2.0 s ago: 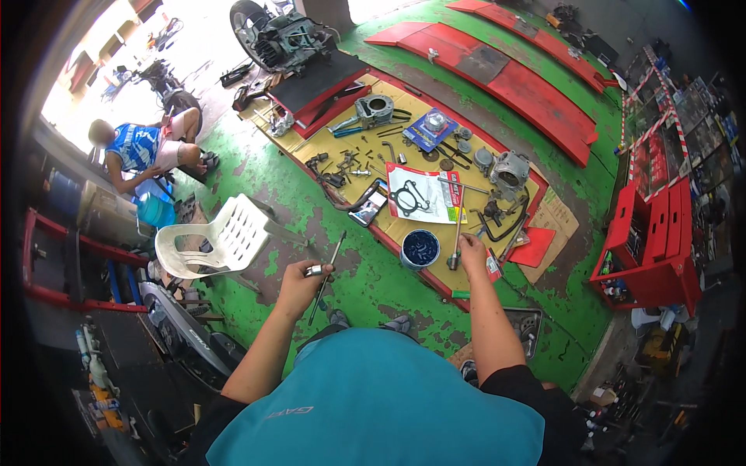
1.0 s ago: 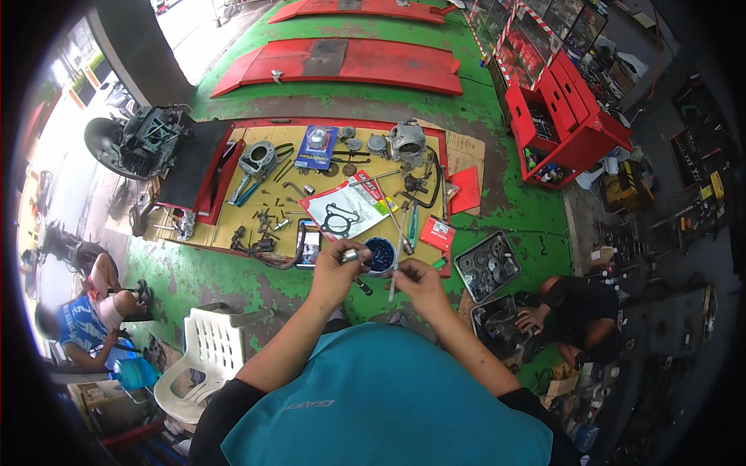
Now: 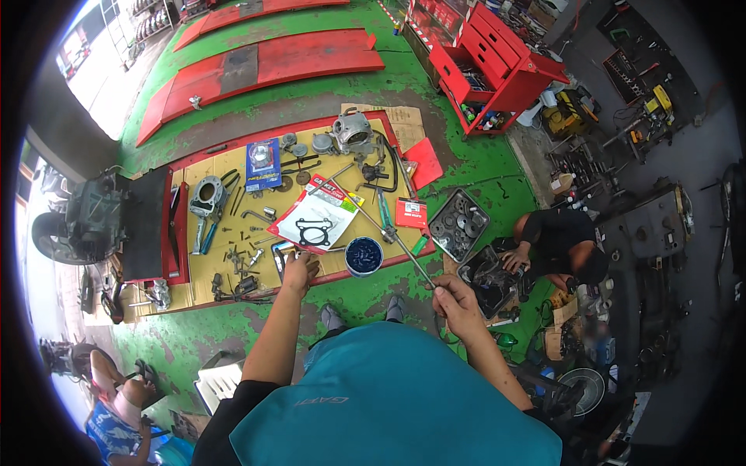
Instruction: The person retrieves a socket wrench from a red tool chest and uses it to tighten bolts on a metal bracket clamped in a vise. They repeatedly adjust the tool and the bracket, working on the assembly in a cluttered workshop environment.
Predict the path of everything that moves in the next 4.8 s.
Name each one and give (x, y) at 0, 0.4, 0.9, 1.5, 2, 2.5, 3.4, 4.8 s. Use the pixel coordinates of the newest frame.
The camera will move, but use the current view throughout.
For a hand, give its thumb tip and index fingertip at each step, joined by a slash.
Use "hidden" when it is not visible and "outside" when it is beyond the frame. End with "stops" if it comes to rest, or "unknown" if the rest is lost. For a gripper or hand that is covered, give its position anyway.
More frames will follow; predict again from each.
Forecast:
long steel stud rod: (414, 261) (396, 254) (385, 248) (365, 284) (348, 295) (320, 297) (201, 343) (160, 300)
left hand: (307, 251)/(301, 248) (333, 247)/(337, 237) (347, 228)/(354, 217) (327, 296)/(330, 289) (311, 306)/(314, 309) (288, 315)/(288, 307) (200, 367)/(200, 366) (151, 320)/(147, 308)
right hand: (437, 289)/(429, 287) (426, 280)/(415, 282) (423, 280)/(408, 275) (418, 274)/(413, 275) (385, 276)/(395, 292) (353, 267)/(363, 285) (237, 260)/(238, 252) (183, 273)/(192, 274)

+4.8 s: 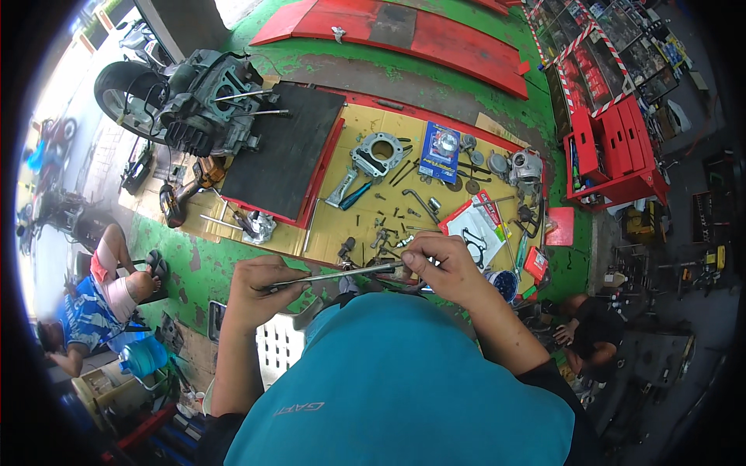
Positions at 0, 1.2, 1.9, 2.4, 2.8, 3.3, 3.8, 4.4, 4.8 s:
long steel stud rod: (338, 275) (373, 287) (379, 273) (382, 280) (377, 274) (374, 275) (381, 282) (431, 290) (544, 310)
L-shaped socket wrench: (465, 274) (465, 274) (465, 274) (465, 274) (465, 274) (465, 274) (465, 274) (465, 274) (451, 286)
left hand: (299, 289)/(304, 274) (332, 301)/(338, 291) (336, 284)/(343, 269) (340, 295)/(347, 281) (344, 286)/(351, 274) (339, 291)/(344, 282) (349, 296)/(351, 285) (392, 279)/(400, 258) (443, 292)/(439, 285)
right hand: (404, 262)/(407, 264) (413, 294)/(414, 272) (413, 274)/(421, 280) (415, 283)/(420, 271) (411, 271)/(415, 271) (410, 274)/(403, 258) (407, 281)/(408, 272) (476, 312)/(476, 309) (560, 337)/(557, 337)

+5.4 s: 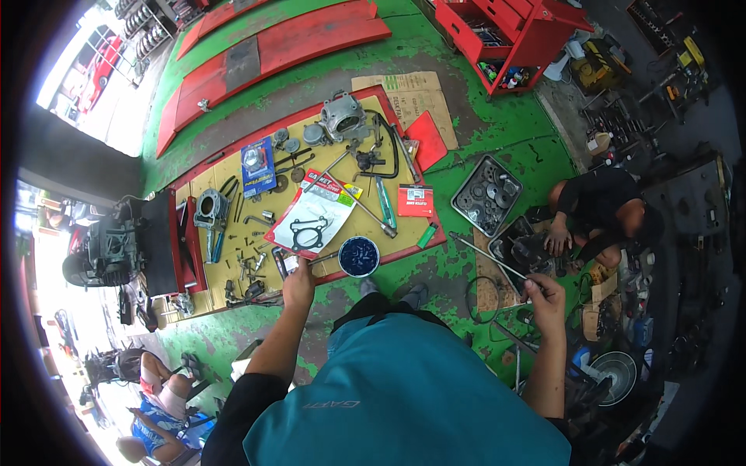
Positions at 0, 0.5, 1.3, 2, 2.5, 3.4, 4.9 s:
long steel stud rod: (492, 259) (475, 248) (552, 163) (571, 123) (508, 25) outside outside
L-shaped socket wrench: (315, 261) (279, 266) (536, 113) (564, 74) outside outside outside
left hand: (309, 270)/(305, 265) (273, 273)/(272, 267) (516, 159)/(510, 148) (549, 105)/(545, 103) (484, 16)/(478, 14) outside outside
right hand: (526, 283)/(523, 283) (516, 266)/(513, 263) (582, 173)/(575, 173) (593, 144)/(590, 141) (533, 36)/(529, 37) outside outside

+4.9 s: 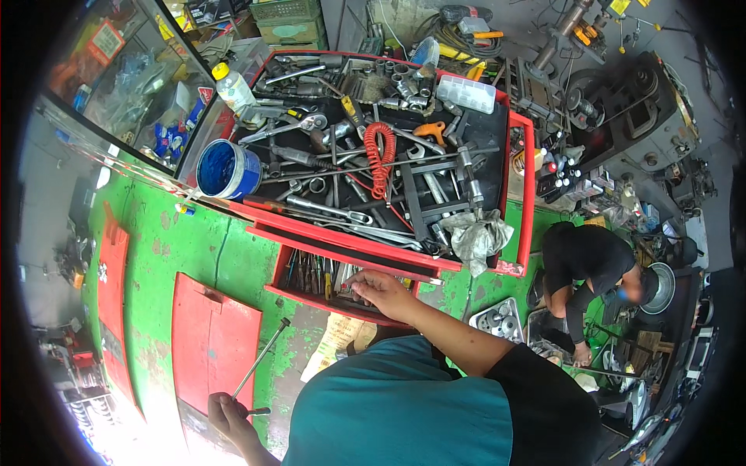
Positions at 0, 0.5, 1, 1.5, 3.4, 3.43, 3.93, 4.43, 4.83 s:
long steel stud rod: (259, 360) (269, 361) (269, 360) (231, 400) outside outside outside (247, 438) (220, 460)
L-shaped socket wrench: (254, 412) (258, 412) (260, 416) (249, 458) outside outside outside outside outside
offset ring wrench: (332, 211) (344, 218) (359, 228) (294, 320) (228, 422) (222, 413) (219, 364) (251, 373) (257, 386)
left hand: (217, 395)/(231, 404) (224, 392)/(237, 404) (229, 398)/(241, 406) (218, 449)/(230, 451) outside outside outside (233, 465)/outside outside
right hand: (353, 287)/(349, 287) (382, 285)/(387, 264) (392, 244)/(401, 239) (312, 342)/(283, 333) outside outside (149, 389)/(176, 388) (235, 407)/(231, 385) (258, 410)/(296, 407)

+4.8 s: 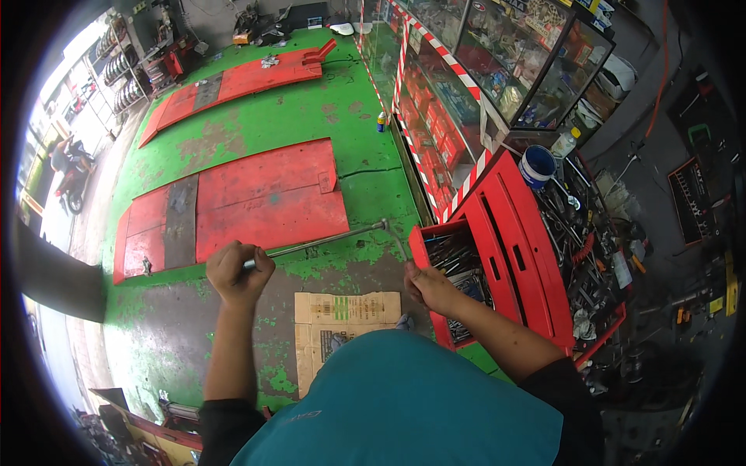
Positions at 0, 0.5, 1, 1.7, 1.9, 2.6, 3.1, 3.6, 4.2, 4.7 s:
long steel stud rod: (326, 239) (357, 276) (347, 273) (348, 212) (352, 212) (371, 227) (392, 226) (458, 202) (495, 258) (461, 228)
L-shaped socket wrench: (248, 264) (239, 213) (286, 256) (267, 202) (288, 246) (323, 265) (332, 252) (398, 200) (417, 211) (429, 218)
offset ring wrench: (403, 253) (425, 269) (455, 264) (438, 246) (464, 251) (466, 258) (474, 257) (497, 252) (513, 322) (496, 297)
left hand: (259, 244)/(255, 255) (308, 271)/(297, 275) (278, 206)/(272, 221) (286, 197)/(279, 206) (279, 197)/(280, 212) (303, 208)/(302, 229) (326, 189)/(320, 211) (415, 161)/(406, 173) (510, 203)/(501, 184) (469, 184)/(458, 187)
right hand: (408, 262)/(417, 295) (438, 283)/(459, 270) (458, 245)/(471, 218) (445, 257)/(444, 286) (466, 259)/(457, 277) (471, 273)/(456, 285) (481, 271)/(476, 261) (500, 269)/(479, 280) (512, 335)/(521, 338) (502, 317)/(494, 326)

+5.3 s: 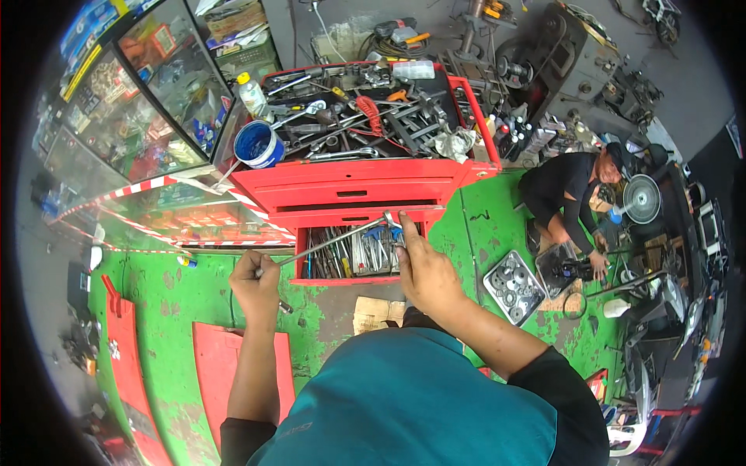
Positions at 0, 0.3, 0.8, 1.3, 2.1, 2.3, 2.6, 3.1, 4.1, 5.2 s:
long steel stud rod: (331, 241) (326, 242) (336, 298) (328, 255) (321, 289) (325, 246) (324, 268) (361, 297) (317, 270) (325, 265)
L-shaped socket wrench: (281, 304) (257, 277) (261, 285) (265, 293) (251, 295) (274, 297) (273, 292) (270, 283) (279, 315) (253, 311)
offset ring wrench: (397, 235) (395, 226) (399, 288) (395, 245) (404, 296) (388, 233) (392, 261) (396, 278) (400, 233) (398, 239)
left hand: (269, 260)/(267, 272) (264, 261)/(262, 275) (285, 285)/(277, 291) (252, 261)/(251, 273) (256, 253)/(248, 265) (255, 258)/(257, 272) (277, 273)/(265, 283) (279, 267)/(270, 272) (236, 282)/(246, 299) (259, 289)/(255, 303)
right hand: (403, 253)/(405, 218) (402, 251)/(403, 229) (408, 297)/(416, 275) (390, 251)/(394, 258) (400, 302)/(405, 274) (384, 238)/(388, 252) (381, 245)/(402, 277) (396, 302)/(395, 282) (407, 250)/(393, 217) (397, 238)/(384, 237)

